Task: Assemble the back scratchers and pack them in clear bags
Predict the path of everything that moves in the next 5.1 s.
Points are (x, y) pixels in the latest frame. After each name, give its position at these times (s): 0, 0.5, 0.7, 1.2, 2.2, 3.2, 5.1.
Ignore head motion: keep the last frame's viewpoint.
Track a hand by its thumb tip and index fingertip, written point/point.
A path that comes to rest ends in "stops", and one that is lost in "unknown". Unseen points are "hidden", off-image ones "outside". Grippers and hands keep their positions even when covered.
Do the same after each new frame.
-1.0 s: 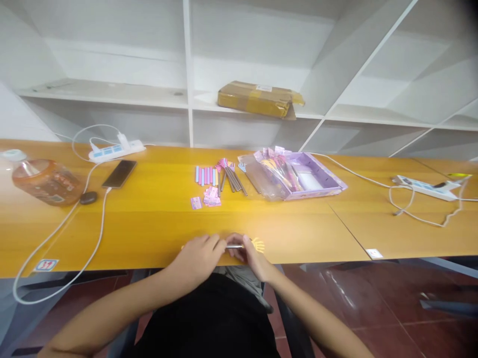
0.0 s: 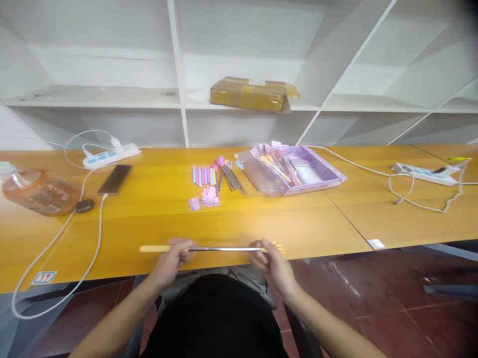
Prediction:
yellow telescopic back scratcher: (213, 249) (214, 247) (224, 246) (227, 244) (223, 258) (218, 249) (246, 260)
left hand: (188, 238)/(171, 255) (127, 231)/(124, 259) (129, 229)/(129, 254) (187, 239)/(182, 253) (224, 249)/(218, 262) (214, 234)/(212, 255) (166, 254)/(153, 269)
right hand: (265, 236)/(268, 262) (347, 229)/(338, 250) (352, 232)/(336, 248) (289, 223)/(276, 238) (251, 242)/(235, 255) (244, 237)/(236, 259) (344, 244)/(326, 258)

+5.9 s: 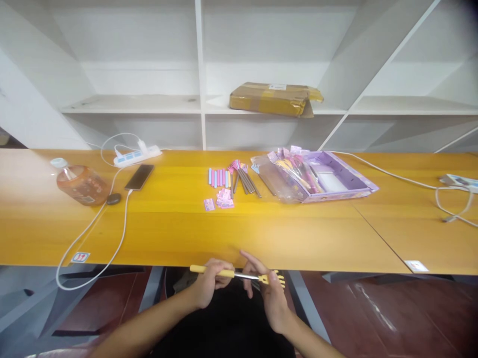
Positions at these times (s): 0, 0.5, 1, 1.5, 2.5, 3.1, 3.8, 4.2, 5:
yellow telescopic back scratcher: (238, 274) (240, 279) (242, 277) (238, 239) (251, 256) (230, 261) (239, 268) (268, 231) (234, 195)
left hand: (227, 261)/(219, 282) (228, 267)/(219, 285) (230, 265)/(218, 283) (151, 231)/(144, 244) (133, 237)/(128, 250) (194, 248)/(189, 258) (228, 256)/(225, 267) (234, 238)/(238, 234) (228, 201)/(224, 211)
right hand: (271, 268)/(241, 253) (272, 268)/(247, 266) (278, 264)/(252, 277) (360, 230)/(331, 238) (405, 245)/(370, 257) (295, 241)/(264, 251) (274, 261)/(248, 275) (302, 205)/(284, 230) (247, 193)/(240, 205)

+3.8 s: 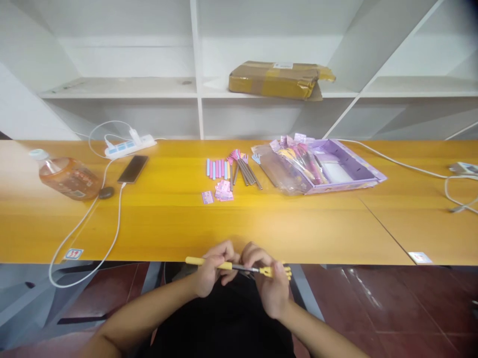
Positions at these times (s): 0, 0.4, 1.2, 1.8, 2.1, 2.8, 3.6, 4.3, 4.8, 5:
yellow telescopic back scratcher: (238, 266) (270, 228) (233, 188) (224, 181) (225, 182) (227, 185) (229, 187) (218, 181) (218, 180) (230, 185)
clear plastic bag: hidden hidden hidden hidden hidden hidden (268, 167) (261, 155) (200, 190) (212, 194)
left hand: (227, 254)/(224, 264) (233, 235)/(237, 231) (226, 195)/(222, 205) (220, 191)/(219, 200) (221, 191)/(219, 200) (222, 194)/(221, 202) (222, 195)/(222, 203) (219, 192)/(223, 193) (222, 193)/(223, 198) (231, 205)/(229, 209)
right hand: (276, 259)/(247, 273) (309, 200)/(288, 226) (246, 186)/(240, 199) (278, 176)/(281, 172) (263, 174)/(268, 175) (260, 178)/(258, 183) (258, 178)/(257, 176) (264, 175)/(261, 173) (232, 195)/(234, 194) (229, 193)/(227, 186)

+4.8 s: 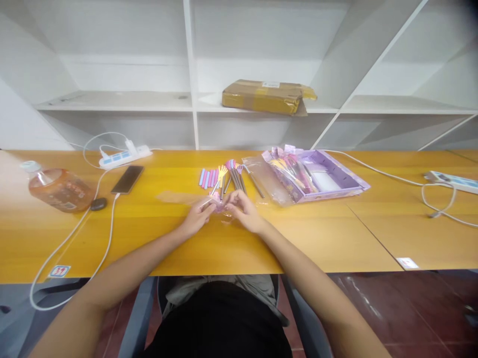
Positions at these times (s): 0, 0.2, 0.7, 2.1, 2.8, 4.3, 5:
yellow telescopic back scratcher: (214, 190) (226, 195) (263, 188) (237, 199) (236, 205) (227, 208) (216, 199)
clear plastic bag: (196, 200) (208, 204) (182, 197) (207, 200) (191, 200) (201, 195) (198, 191)
left hand: (218, 203)/(219, 207) (227, 215)/(225, 218) (208, 194)/(207, 201) (215, 201)/(216, 204) (205, 191)/(202, 198) (214, 199)/(209, 205) (209, 194)/(203, 204)
right hand: (228, 204)/(230, 203) (225, 203)/(222, 196) (267, 179)/(258, 191) (225, 206)/(226, 207) (233, 201)/(236, 214) (225, 206)/(229, 214) (223, 207)/(228, 217)

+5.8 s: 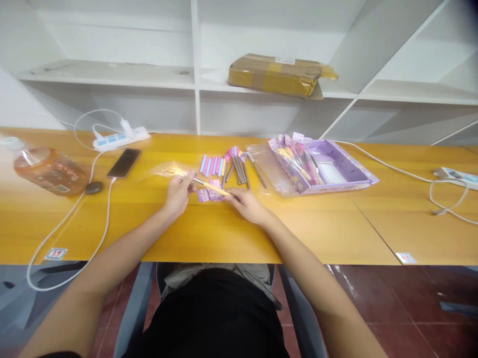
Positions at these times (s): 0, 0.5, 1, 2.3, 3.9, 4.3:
yellow telescopic back scratcher: (203, 184) (198, 185) (198, 180) (210, 175) (206, 192) (207, 212)
clear plastic bag: (187, 178) (177, 173) (191, 173) (207, 169) (202, 185) (208, 211)
left hand: (196, 169)/(194, 177) (211, 183)/(210, 189) (220, 195)/(220, 202) (223, 200)/(223, 200) (207, 180)/(207, 187) (196, 171)/(197, 174)
right hand: (225, 196)/(222, 201) (221, 202)/(220, 201) (220, 204)/(221, 201) (220, 208)/(221, 209) (218, 223)/(228, 225) (219, 230)/(228, 230)

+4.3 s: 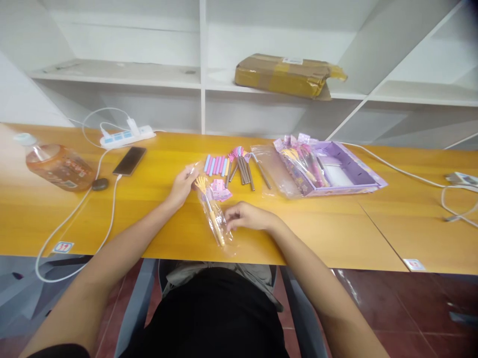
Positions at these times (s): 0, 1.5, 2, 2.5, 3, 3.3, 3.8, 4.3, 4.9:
yellow telescopic back scratcher: (211, 211) (219, 250) (220, 251) (219, 251) (218, 251) (217, 252) (217, 257) (217, 259) (216, 262)
clear plastic bag: (211, 210) (221, 254) (221, 254) (221, 254) (220, 254) (219, 254) (220, 257) stops
pink label card: hidden hidden hidden (233, 188) (233, 183) (227, 189) (226, 189) (225, 193) (223, 199)
left hand: (200, 170)/(201, 173) (223, 202)/(226, 194) (222, 196)/(221, 196) (220, 191)/(225, 193) (217, 187)/(220, 194) (220, 189)/(222, 195) (221, 190)/(225, 196) (227, 204)/(229, 195) (226, 204)/(227, 197)
right hand: (222, 230)/(231, 229) (232, 195)/(233, 198) (240, 197)/(243, 200) (237, 196)/(247, 200) (239, 190)/(233, 191) (234, 193)/(234, 190) (233, 193)/(231, 186) (233, 194)/(228, 190) (230, 198)/(227, 197)

